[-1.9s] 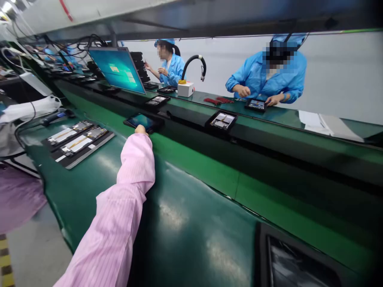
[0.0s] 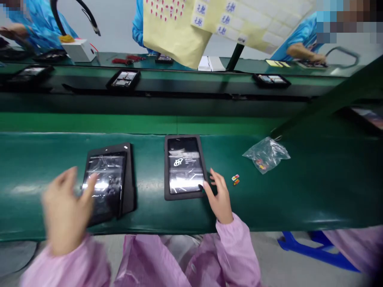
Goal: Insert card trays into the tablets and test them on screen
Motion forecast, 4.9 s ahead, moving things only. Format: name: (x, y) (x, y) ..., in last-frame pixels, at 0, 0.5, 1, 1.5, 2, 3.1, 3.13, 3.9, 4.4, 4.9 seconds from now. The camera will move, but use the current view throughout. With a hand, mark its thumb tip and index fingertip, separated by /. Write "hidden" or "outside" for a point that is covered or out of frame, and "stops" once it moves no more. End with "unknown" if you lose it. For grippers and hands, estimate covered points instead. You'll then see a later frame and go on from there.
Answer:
black tablet: (185, 165) (190, 185) (189, 185) (188, 181) (192, 164) (194, 158) stops
small white card tray with red-yellow tab: (235, 178) (235, 178) (234, 178) (235, 178) (235, 180) (220, 161) (220, 161) (215, 163) stops
left hand: (119, 169)/(110, 159) (176, 183)/(161, 170) (189, 177)/(170, 171) (183, 168)/(174, 157) (177, 167)/(179, 147) (192, 115)/(192, 117) (192, 117)/(192, 117) (183, 112)/(184, 113) stops
right hand: (204, 183)/(209, 169) (237, 180)/(236, 176) (236, 175)/(238, 177) (239, 177)/(239, 177) (235, 176)/(239, 178) (223, 163)/(222, 163) (223, 163)/(222, 163) (219, 164)/(219, 166) stops

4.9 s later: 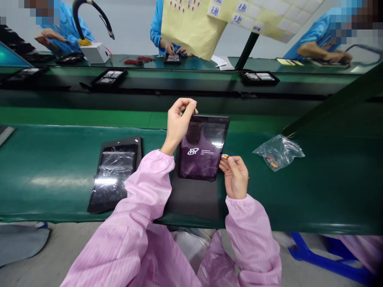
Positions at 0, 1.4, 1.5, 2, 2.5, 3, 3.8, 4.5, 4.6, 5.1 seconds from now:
small white card tray with red-yellow tab: (225, 156) (200, 209) (201, 207) (198, 210) (199, 211) (203, 211) (203, 213) (198, 201) (194, 204) (194, 201)
right hand: (230, 158)/(230, 161) (207, 210)/(204, 210) (207, 209)/(205, 210) (203, 210)/(203, 211) (206, 209)/(203, 211) (209, 208)/(208, 212) (208, 209)/(208, 213) (203, 196)/(201, 199) (198, 199)/(197, 202) (199, 198)/(198, 201)

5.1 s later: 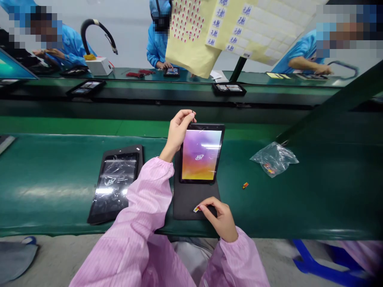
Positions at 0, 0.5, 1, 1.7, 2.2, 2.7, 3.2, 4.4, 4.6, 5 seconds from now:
black tablet: (202, 154) (201, 154) (201, 159) (197, 161) (197, 160) (198, 161) (201, 155) (201, 156) stops
small white card tray with red-yellow tab: (196, 209) (196, 209) (206, 127) (200, 132) (199, 133) (200, 131) (198, 123) (199, 123) (199, 124) (196, 128)
left hand: (193, 114)/(194, 116) (193, 114)/(194, 115) (202, 117)/(199, 125) (199, 117)/(197, 127) (199, 118)/(197, 126) (199, 116)/(196, 123) (195, 110)/(194, 116) (193, 111)/(193, 118) (192, 111)/(192, 119) (191, 113)/(191, 122)
right hand: (201, 205)/(199, 209) (200, 206)/(199, 210) (215, 120)/(213, 122) (203, 129)/(203, 133) (201, 133)/(203, 139) (207, 125)/(205, 120) (212, 189)/(199, 188) (228, 141)/(229, 118) (221, 129)/(217, 112) (197, 128)/(203, 131)

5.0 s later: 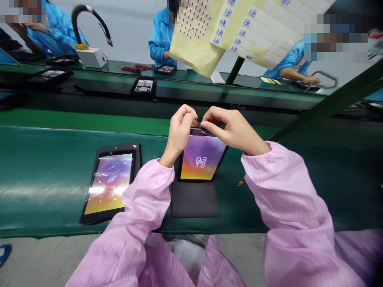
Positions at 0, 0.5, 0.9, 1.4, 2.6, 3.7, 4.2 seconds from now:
small white card tray with red-yellow tab: (199, 125) (199, 125) (199, 126) (199, 126) (198, 128) (207, 119) (227, 171)
left hand: (194, 111)/(194, 120) (194, 110)/(193, 120) (195, 109)/(195, 120) (195, 109)/(195, 120) (196, 108)/(195, 121) (195, 106)/(196, 118) (202, 108)/(202, 115)
right hand: (200, 125)/(206, 129) (200, 128)/(203, 126) (198, 126)/(205, 130) (199, 127)/(206, 128) (199, 130)/(203, 129) (208, 110)/(212, 114) (227, 165)/(232, 163)

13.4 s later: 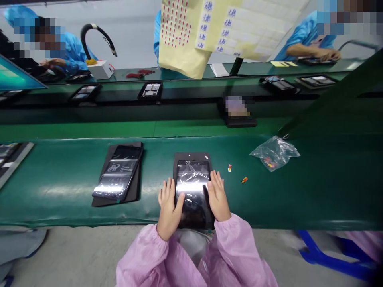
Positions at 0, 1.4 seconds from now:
black tablet: (193, 193) (195, 176)
dark gray foam pad: (193, 187) (190, 205)
left hand: (182, 193)/(173, 178) (198, 150)/(197, 151)
right hand: (208, 181)/(210, 169) (198, 186)/(213, 165)

